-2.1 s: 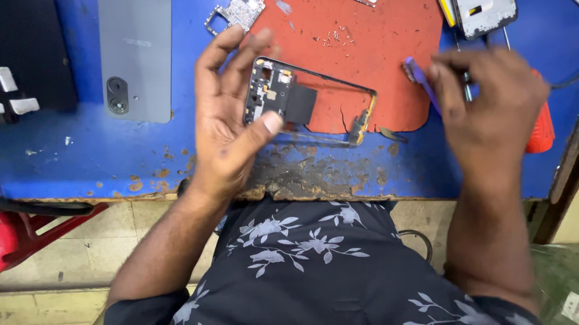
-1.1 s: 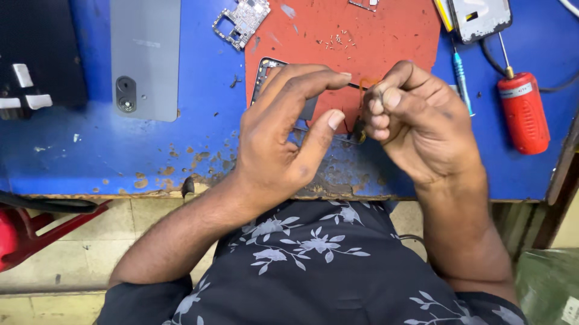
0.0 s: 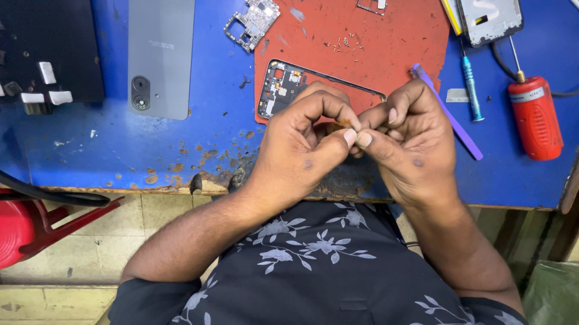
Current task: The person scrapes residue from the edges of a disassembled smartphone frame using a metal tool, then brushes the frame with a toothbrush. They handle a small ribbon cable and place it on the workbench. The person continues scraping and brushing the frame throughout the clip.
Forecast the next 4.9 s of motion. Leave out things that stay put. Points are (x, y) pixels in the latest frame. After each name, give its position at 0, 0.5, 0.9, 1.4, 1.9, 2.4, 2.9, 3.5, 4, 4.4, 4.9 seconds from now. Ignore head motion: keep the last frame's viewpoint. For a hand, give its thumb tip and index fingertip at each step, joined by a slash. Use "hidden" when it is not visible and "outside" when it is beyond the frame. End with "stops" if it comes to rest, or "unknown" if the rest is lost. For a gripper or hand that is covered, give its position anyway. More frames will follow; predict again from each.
small orange ribbon cable: (346, 125) (354, 124) (356, 128) (358, 133) (360, 138) (350, 186) (348, 194) (336, 196) stops
small metal scraper blade: hidden hidden (405, 141) (400, 141) (389, 137) (371, 167) (360, 174) (363, 179) (361, 181) stops
left hand: (351, 135)/(353, 132) (347, 133)/(348, 126) (332, 128)/(331, 122) (340, 136)/(343, 126) (347, 145)/(345, 140) (340, 170)/(345, 164) (341, 178)/(340, 161) (327, 182)/(341, 151) (327, 186)/(342, 152) (326, 184)/(338, 151) (330, 186)/(340, 150)
right hand: (365, 134)/(395, 120) (365, 128)/(395, 120) (426, 129)/(432, 121) (404, 137)/(412, 133) (388, 142)/(392, 133) (377, 166)/(380, 168) (370, 172)/(370, 168) (360, 182)/(360, 173) (357, 184)/(358, 175) stops

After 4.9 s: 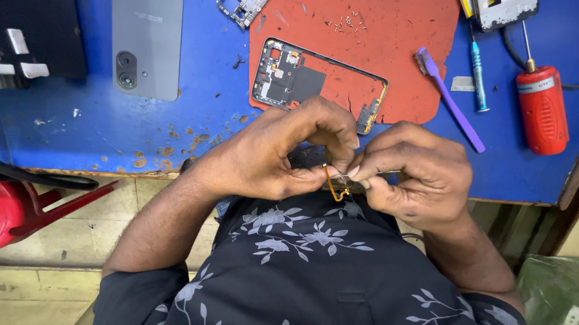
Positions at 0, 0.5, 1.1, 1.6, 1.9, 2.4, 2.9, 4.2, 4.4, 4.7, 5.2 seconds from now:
small orange ribbon cable: (335, 190) (334, 190) (333, 190) (348, 111) (354, 93) (367, 104) (368, 107) (369, 108) (368, 105) (319, 89) hidden
small metal scraper blade: (364, 174) (361, 176) (359, 182) (386, 119) (380, 117) (377, 118) (375, 120) (372, 122) (385, 117) (423, 99) (432, 99)
left hand: (331, 177)/(342, 138) (326, 174)/(343, 139) (325, 172)/(340, 135) (338, 116)/(346, 101) (343, 115)/(349, 102) (351, 125)/(347, 112) (352, 128)/(350, 113) (350, 126)/(348, 114) (346, 122)/(343, 112) (315, 107)/(309, 100) outside
right hand: (359, 177)/(359, 167) (358, 174)/(359, 166) (361, 176)/(361, 168) (393, 126)/(405, 115) (382, 118)/(398, 115) (377, 118)/(393, 118) (377, 122)/(391, 122) (374, 127)/(390, 127) (387, 119)/(402, 118) (427, 102)/(435, 105) (442, 102)/(457, 97)

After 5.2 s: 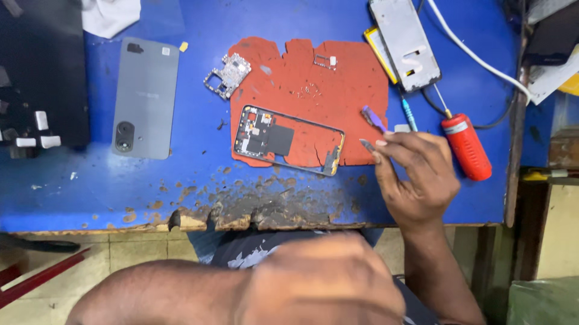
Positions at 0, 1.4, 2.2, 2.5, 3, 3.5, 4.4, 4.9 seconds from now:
small orange ribbon cable: hidden (279, 139) (280, 119) (281, 119) (285, 117) (277, 117) stops
left hand: outside (275, 175)/(268, 110) (283, 167)/(275, 113) (282, 166)/(275, 112) (286, 168)/(279, 114) (287, 169)/(282, 120) (281, 174)/(273, 118) (282, 173)/(273, 115)
right hand: (377, 148)/(384, 144) (302, 126)/(301, 121) (299, 121)/(303, 117) (300, 121)/(304, 115) (302, 119)/(306, 113) (298, 120)/(303, 113) (320, 127)/(312, 122) (311, 133)/(293, 119)

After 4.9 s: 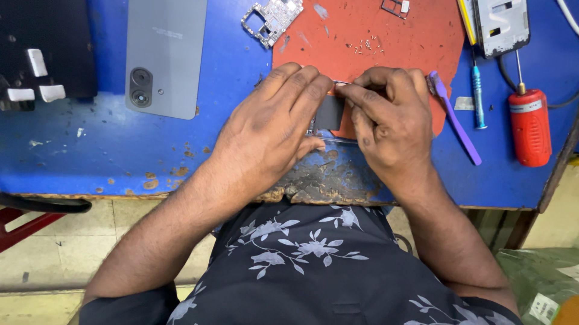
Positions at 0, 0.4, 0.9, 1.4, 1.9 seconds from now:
smartphone mid-frame: (334, 111) (334, 111) (328, 111) (324, 104) (352, 41)
small orange ribbon cable: (337, 88) (339, 96) (339, 96) (339, 96) (360, 40)
left hand: (320, 150)/(326, 79) (317, 151)/(326, 77) (310, 143)/(320, 73) (139, 142)/(155, 140) (189, 189)/(181, 179)
right hand: (357, 105)/(342, 85) (378, 96)/(368, 87) (361, 156)/(389, 101) (355, 152)/(379, 87) (374, 105)/(434, 32)

